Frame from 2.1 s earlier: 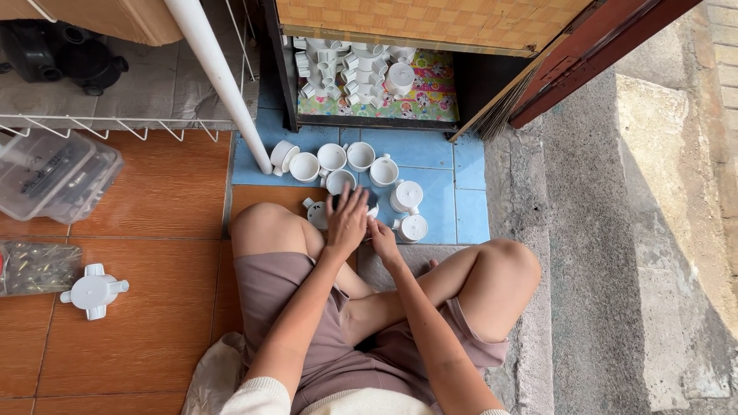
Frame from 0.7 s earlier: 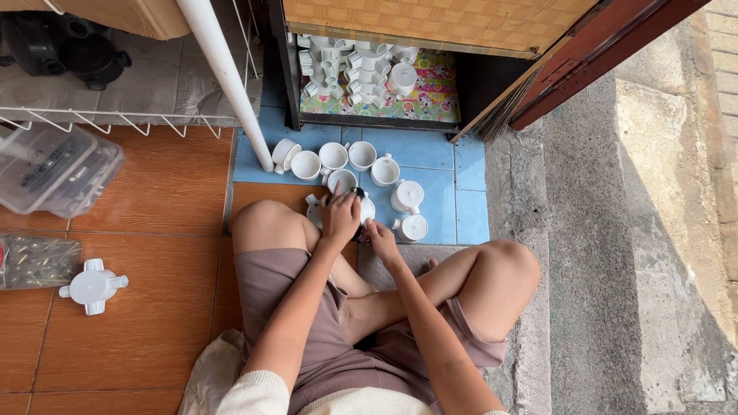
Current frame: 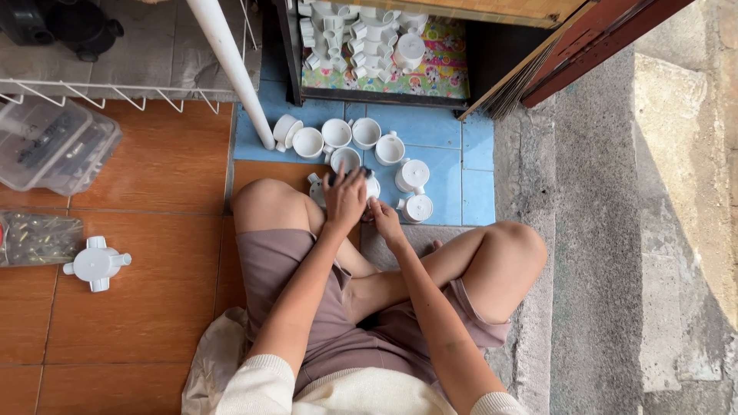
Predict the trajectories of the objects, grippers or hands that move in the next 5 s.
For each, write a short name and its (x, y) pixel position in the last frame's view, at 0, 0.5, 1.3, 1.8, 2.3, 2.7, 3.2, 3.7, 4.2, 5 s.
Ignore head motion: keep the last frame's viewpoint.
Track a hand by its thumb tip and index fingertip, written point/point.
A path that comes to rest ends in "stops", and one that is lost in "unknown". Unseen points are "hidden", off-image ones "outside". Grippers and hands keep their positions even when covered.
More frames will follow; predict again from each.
dark cloth: (355, 176) (361, 185) (351, 202) (357, 200) (355, 205) (358, 208) stops
left hand: (365, 183)/(365, 171) (373, 195)/(378, 183) (350, 171)/(354, 174) (350, 181)/(358, 187) (354, 177)/(355, 173) (352, 176)/(357, 179) (337, 169)/(353, 183) (343, 169)/(365, 188) (356, 176)/(353, 169) (362, 187)/(361, 177)
right hand: (372, 197)/(364, 208) (375, 200)/(365, 208) (370, 202)/(364, 211) (384, 193)/(373, 204) (387, 188)/(371, 201) (380, 191)/(369, 203) (380, 190)/(369, 205) (381, 190)/(370, 202) (377, 194)/(370, 209) (379, 197)/(378, 206)

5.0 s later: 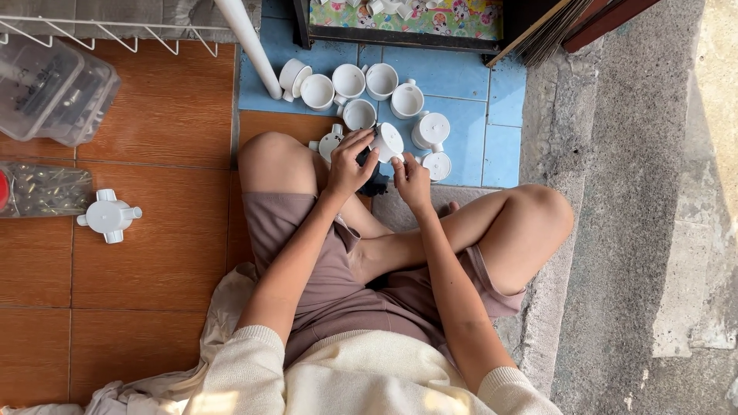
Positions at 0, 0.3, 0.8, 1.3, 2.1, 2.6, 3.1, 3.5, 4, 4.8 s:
dark cloth: (371, 180) (349, 168) (376, 151) (377, 138) (361, 172) (386, 192) (346, 241) stops
white round junction box: (387, 142) (392, 135) (403, 133) (400, 137) (379, 154) (385, 138) (401, 120) (411, 67) (422, 58) hidden
left hand: (378, 146)/(376, 134) (391, 159)/(393, 155) (377, 149)/(365, 124) (383, 156)/(389, 136) (364, 132)/(370, 128) (392, 159)/(392, 153) (403, 132)/(386, 106) (407, 74)/(395, 56) (417, 75)/(404, 39) (425, 70)/(424, 45)
right hand: (396, 157)/(394, 166) (396, 153)/(399, 163) (408, 149)/(397, 162) (398, 153)/(402, 165) (382, 169)/(387, 187) (401, 148)/(389, 165) (397, 145)/(405, 149) (425, 87)/(445, 59) (429, 65)/(445, 51) (429, 55)/(439, 52)

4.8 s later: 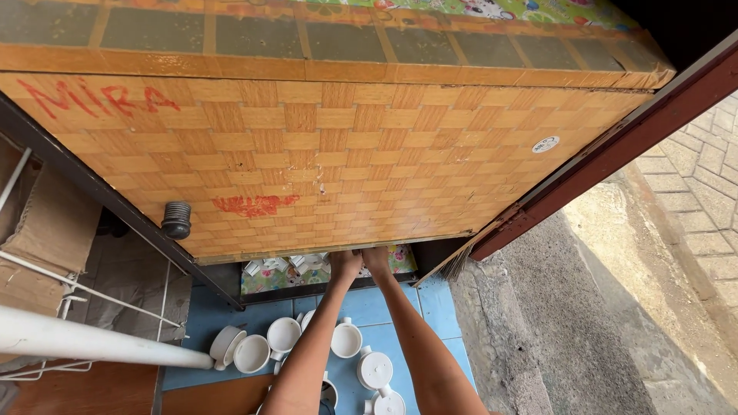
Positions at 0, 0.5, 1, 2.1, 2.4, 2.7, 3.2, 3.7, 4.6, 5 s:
dark cloth: outside outside outside outside outside outside (325, 360) (335, 380) (367, 372) (342, 384)
white round junction box: (282, 366) (282, 366) (282, 366) (282, 366) (282, 366) (282, 366) (282, 366) (282, 366) (282, 366) (282, 332)
left hand: (358, 250)/(353, 235) (350, 252)/(354, 248) (346, 254)/(352, 250) (353, 259)/(343, 235) (358, 264)/(342, 237) (356, 289)/(349, 265) (327, 372)/(323, 341) (327, 368)/(323, 363) (318, 355)/(307, 336) (306, 354)/(303, 330)
right hand: (360, 240)/(368, 238) (357, 240)/(364, 235) (355, 238)/(360, 231) (367, 245)/(369, 239) (373, 246)/(376, 231) (355, 275)/(354, 249) (335, 370)/(327, 340) (339, 369)/(348, 350) (372, 332)/(374, 346) (349, 370)/(334, 353)

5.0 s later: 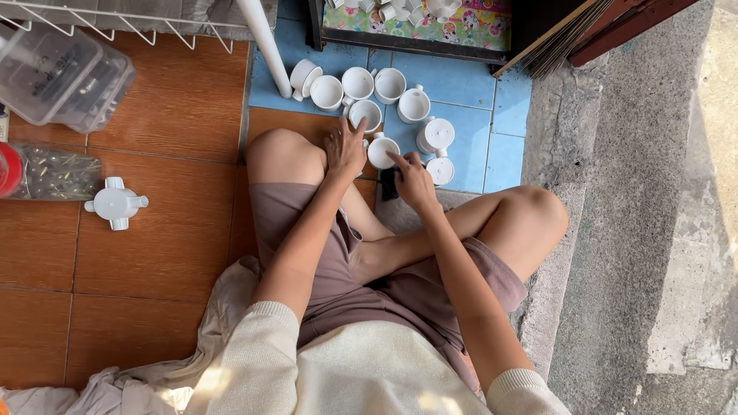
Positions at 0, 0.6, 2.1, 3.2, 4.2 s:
white round junction box: (366, 116) (403, 139) (391, 128) (362, 139) (404, 114)
left hand: (360, 145)/(363, 120) (383, 153)/(382, 147) (384, 140)/(377, 137) (376, 164)/(383, 136) (380, 175)/(389, 154)
right hand: (399, 174)/(390, 153) (426, 142)/(417, 152) (409, 150)/(408, 151) (388, 153)/(382, 146) (401, 155)/(392, 138)

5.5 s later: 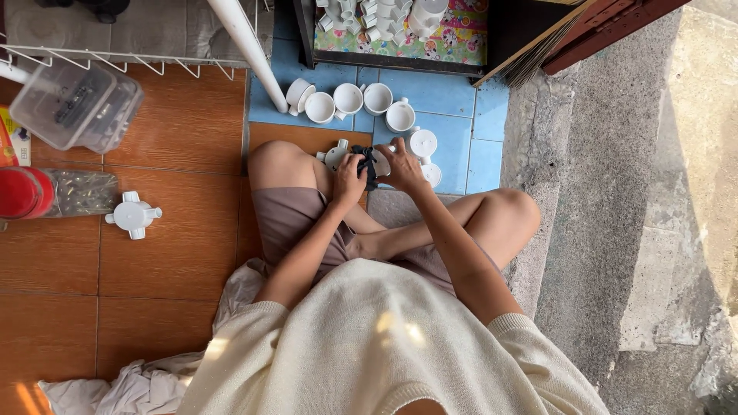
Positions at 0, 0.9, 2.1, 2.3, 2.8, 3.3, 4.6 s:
dark cloth: (366, 166) (384, 162) (384, 161) (372, 162) (378, 168) (384, 161) (375, 172)
left hand: (366, 167)/(365, 157) (385, 168)/(385, 168) (387, 172)/(387, 176) (376, 160)/(380, 162) (385, 180)/(389, 175) (390, 174)/(392, 173) (382, 160)/(373, 155)
right hand: (378, 179)/(376, 146) (386, 175)/(389, 149) (387, 176)/(395, 151) (384, 179)/(396, 151) (388, 176)/(397, 150) (391, 176)/(395, 154) (377, 193)/(392, 183)

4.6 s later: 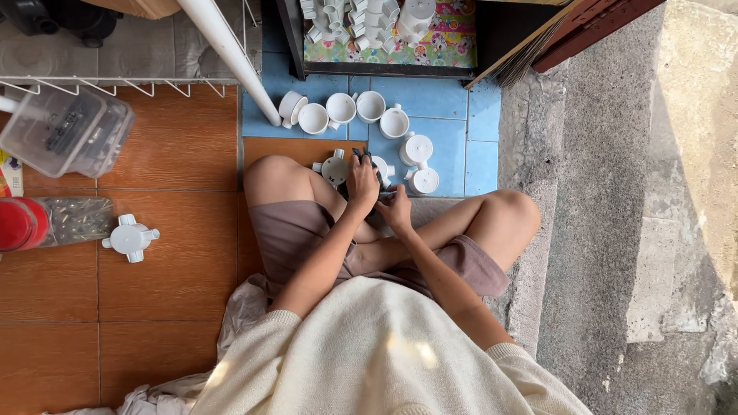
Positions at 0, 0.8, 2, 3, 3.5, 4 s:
dark cloth: (371, 182) (388, 188) (370, 194) (367, 198) stops
left hand: (377, 169)/(368, 165) (358, 182)/(351, 172) (375, 187)/(370, 157) (371, 188)/(369, 164) (378, 189)/(368, 160) (379, 186)/(368, 160)
right hand: (374, 202)/(389, 191) (403, 163)/(404, 164) (370, 181)/(368, 181) (365, 182)/(366, 180) (371, 175)/(372, 173) (375, 186)/(374, 185)

